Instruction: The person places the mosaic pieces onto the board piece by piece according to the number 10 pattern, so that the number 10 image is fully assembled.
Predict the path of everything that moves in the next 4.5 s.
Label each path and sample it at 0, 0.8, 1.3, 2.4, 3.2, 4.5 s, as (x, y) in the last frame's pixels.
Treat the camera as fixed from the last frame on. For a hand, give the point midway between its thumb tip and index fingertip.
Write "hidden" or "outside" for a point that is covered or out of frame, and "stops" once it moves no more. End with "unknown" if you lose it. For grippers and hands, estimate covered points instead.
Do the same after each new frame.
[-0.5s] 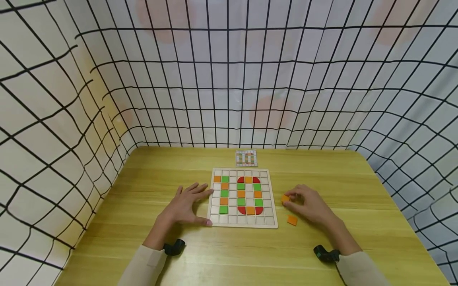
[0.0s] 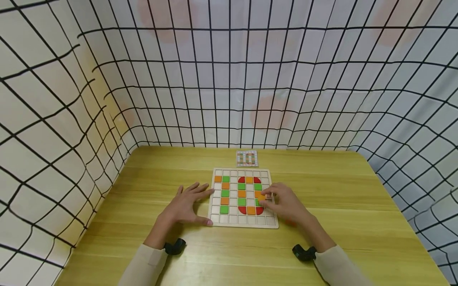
orange square mosaic tile: (262, 196) (220, 206) (215, 208) stops
right hand: (263, 199) (222, 207) (217, 209) (240, 201) (287, 209) (293, 214)

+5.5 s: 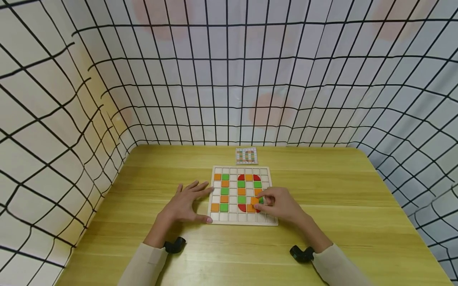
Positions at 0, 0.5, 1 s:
orange square mosaic tile: (255, 201) (235, 205) (233, 207)
right hand: (258, 203) (238, 206) (236, 208)

